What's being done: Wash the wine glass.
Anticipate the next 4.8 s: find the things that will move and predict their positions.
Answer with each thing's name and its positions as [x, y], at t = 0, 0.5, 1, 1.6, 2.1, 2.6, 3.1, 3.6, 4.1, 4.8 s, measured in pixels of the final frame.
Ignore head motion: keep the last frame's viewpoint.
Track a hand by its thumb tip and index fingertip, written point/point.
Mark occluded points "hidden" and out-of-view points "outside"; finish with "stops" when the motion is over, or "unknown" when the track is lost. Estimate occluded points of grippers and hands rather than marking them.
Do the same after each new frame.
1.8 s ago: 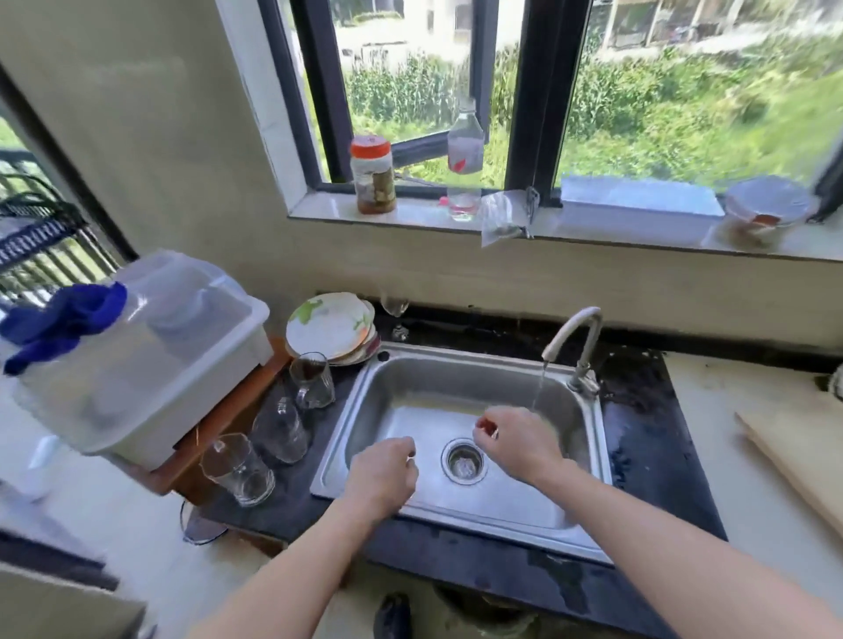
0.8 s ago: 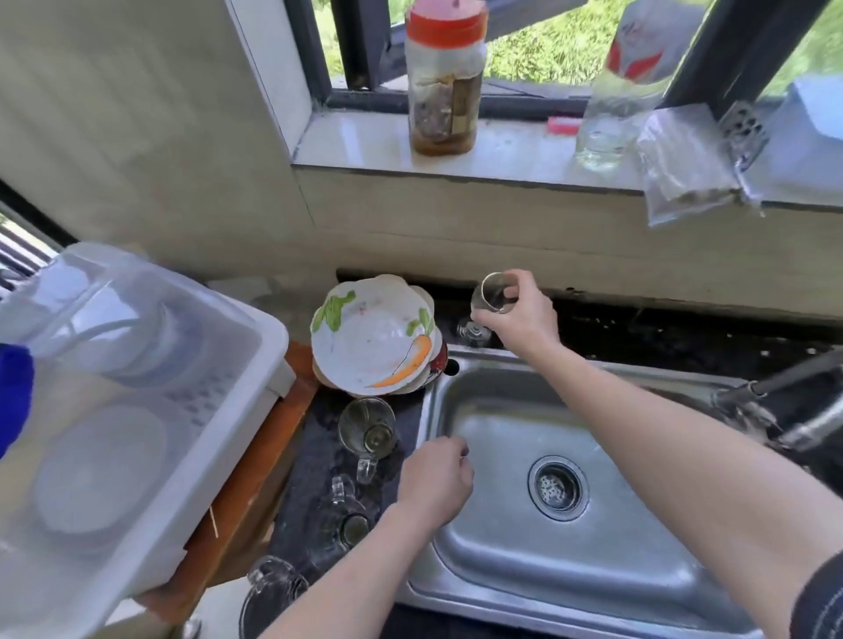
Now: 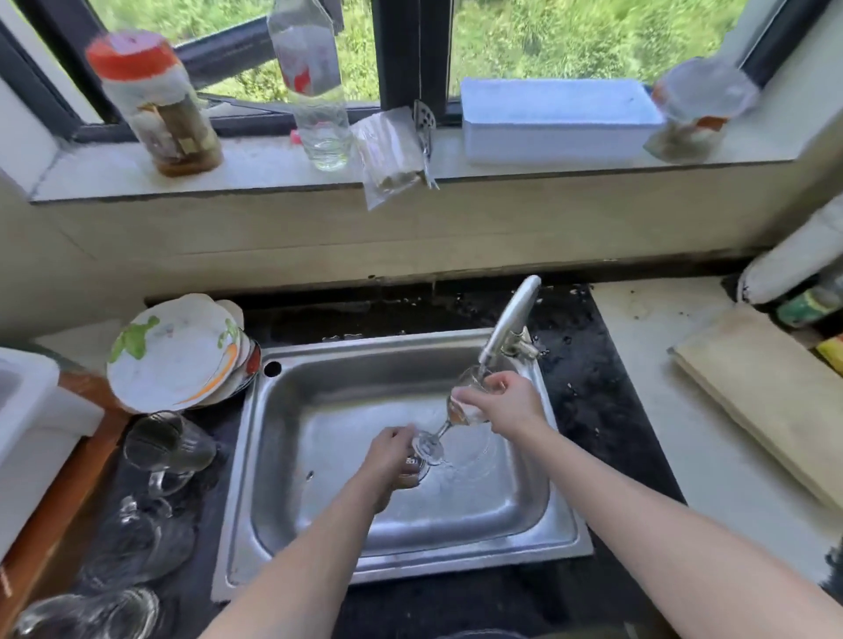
clear stemmed wine glass: [460, 407] [453, 393] [455, 407] [447, 398] [449, 400] [454, 400] [455, 405] [443, 391] [450, 400] [432, 393]
left hand: [414, 429]/[419, 441] [421, 430]/[425, 437] [419, 429]/[423, 435] [412, 420]/[411, 429] [414, 420]/[416, 420] [407, 395]/[407, 399] [401, 393]/[402, 404] [382, 393]/[387, 401] [388, 394]/[396, 405] [385, 421]/[387, 419]
right hand: [449, 391]/[482, 383] [465, 399]/[471, 370] [454, 390]/[460, 376] [457, 402]/[452, 360] [448, 379]/[461, 375] [468, 371]/[473, 392] [462, 369]/[466, 390] [454, 352]/[452, 364] [469, 366]/[467, 387] [440, 390]/[436, 402]

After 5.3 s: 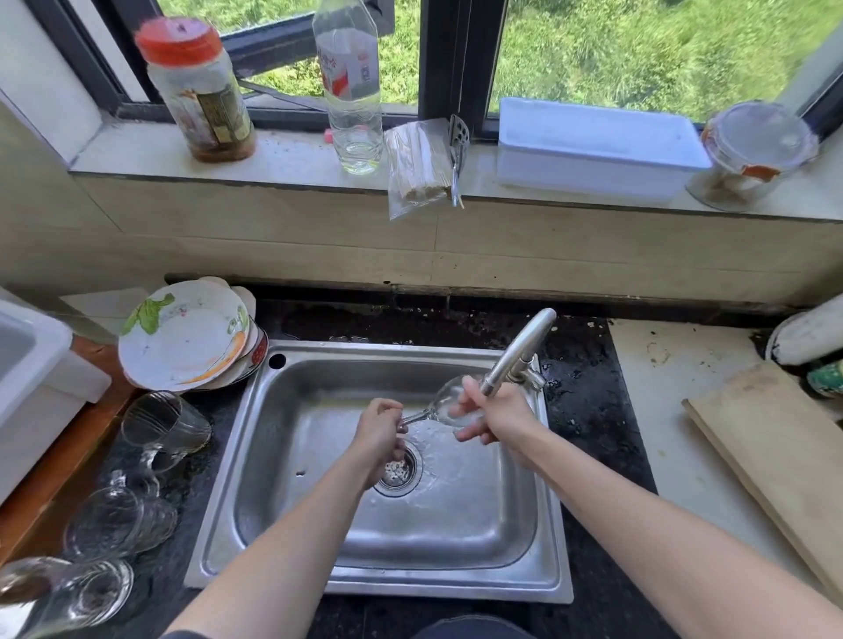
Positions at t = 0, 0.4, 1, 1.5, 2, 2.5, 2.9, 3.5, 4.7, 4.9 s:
clear stemmed wine glass: [448, 406] [444, 416] [445, 413] [441, 407] [448, 409] [447, 414] [458, 424] [454, 421] [437, 422] [440, 425]
left hand: [397, 418]/[402, 416] [399, 432]/[401, 434] [403, 428]/[404, 425] [404, 438]/[404, 431] [411, 436]/[412, 435] [408, 442]/[405, 451] [404, 436]/[398, 440] [416, 409]/[408, 421] [403, 409]/[406, 417] [404, 410]/[405, 417]
right hand: [461, 381]/[454, 398] [453, 412]/[447, 418] [450, 424]/[447, 426] [439, 420]/[446, 418] [447, 413]/[460, 429] [448, 430]/[457, 438] [473, 386]/[469, 399] [467, 396]/[459, 392] [448, 416]/[444, 403] [451, 412]/[448, 406]

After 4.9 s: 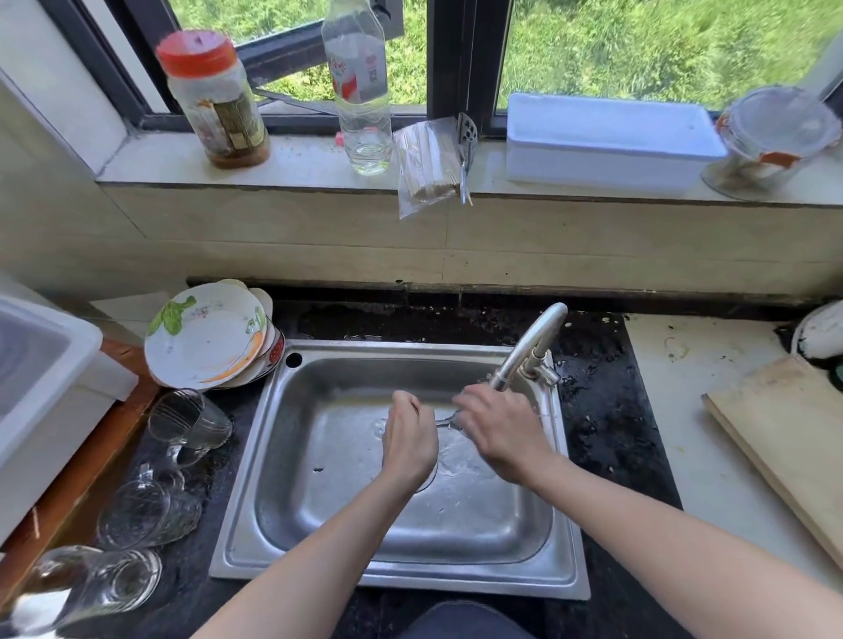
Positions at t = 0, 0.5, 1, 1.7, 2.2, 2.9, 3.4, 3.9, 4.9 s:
clear stemmed wine glass: [452, 420] [466, 411] [471, 428] [465, 439] [468, 410] [521, 409] [521, 415] [544, 421] [520, 453]
left hand: [416, 406]/[417, 412] [412, 404]/[413, 409] [417, 412]/[418, 414] [423, 414]/[427, 414] [408, 400]/[420, 402] [507, 416]/[497, 397] [477, 399]/[479, 387] [503, 395]/[516, 406] [508, 397]/[511, 391]
right hand: [463, 407]/[460, 401] [480, 375]/[477, 387] [480, 391]/[484, 423] [461, 415]/[472, 441] [489, 379]/[480, 392] [542, 374]/[532, 390] [535, 388]/[545, 389] [559, 398]/[567, 390] [536, 447]/[516, 474]

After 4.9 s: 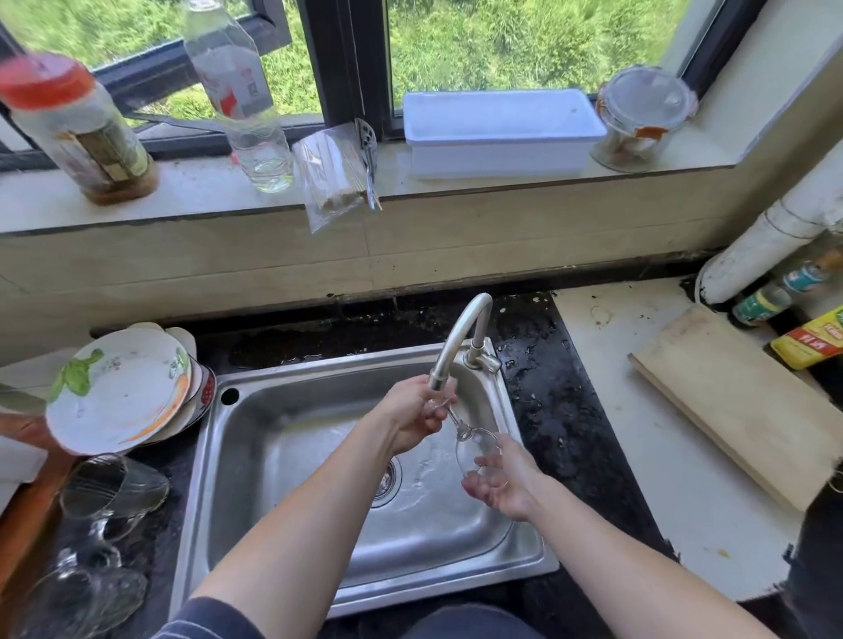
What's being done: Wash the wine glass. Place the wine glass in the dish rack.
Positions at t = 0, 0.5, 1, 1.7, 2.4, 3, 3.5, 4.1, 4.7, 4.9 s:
clear stemmed wine glass: [472, 445] [485, 418] [431, 417] [441, 437] [483, 473] outside hidden hidden hidden hidden
left hand: [451, 393]/[452, 387] [445, 400]/[444, 403] [403, 379]/[408, 390] [308, 469]/[316, 475] [360, 468]/[365, 474] outside outside unknown
right hand: [487, 435]/[473, 466] [514, 390]/[505, 405] [431, 438]/[431, 409] [424, 410]/[433, 437] [467, 459]/[476, 474] outside unknown

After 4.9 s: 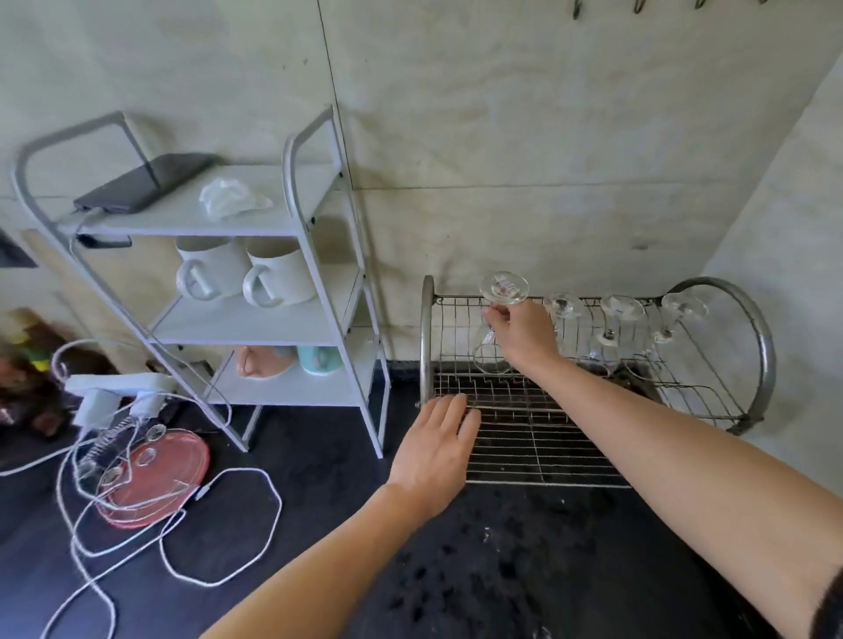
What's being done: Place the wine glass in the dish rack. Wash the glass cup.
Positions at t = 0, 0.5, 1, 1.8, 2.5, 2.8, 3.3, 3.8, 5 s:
clear stemmed wine glass: [495, 332] [492, 338] [479, 355] hidden hidden hidden hidden hidden hidden
left hand: [448, 454]/[463, 423] [449, 458]/[465, 420] [383, 521]/[379, 520] unknown
right hand: [485, 309]/[487, 329] [479, 324]/[496, 327] [426, 441]/[433, 446] outside unknown

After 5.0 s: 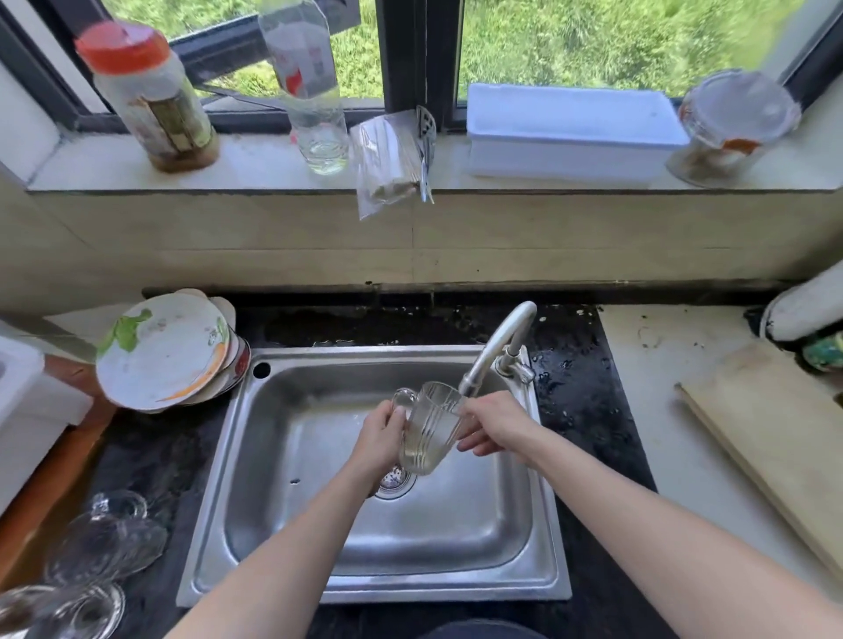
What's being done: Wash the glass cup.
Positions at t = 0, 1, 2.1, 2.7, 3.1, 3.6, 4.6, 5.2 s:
ribbed clear glass mug with handle: [429, 427] [434, 428] [433, 428] [431, 417] [435, 418] [445, 414] [438, 412] [429, 419]
left hand: [402, 408]/[407, 422] [416, 405]/[437, 421] [419, 403]/[442, 423] [406, 393]/[408, 406] [413, 396]/[425, 406] [428, 403]/[425, 406] [425, 408]/[410, 423] [417, 372]/[435, 405]
right hand: [458, 407]/[457, 421] [434, 431]/[442, 383] [441, 422]/[457, 392] [477, 410]/[463, 415] [458, 411]/[455, 419] [470, 433]/[462, 433] [466, 441]/[435, 424] [472, 436]/[464, 450]

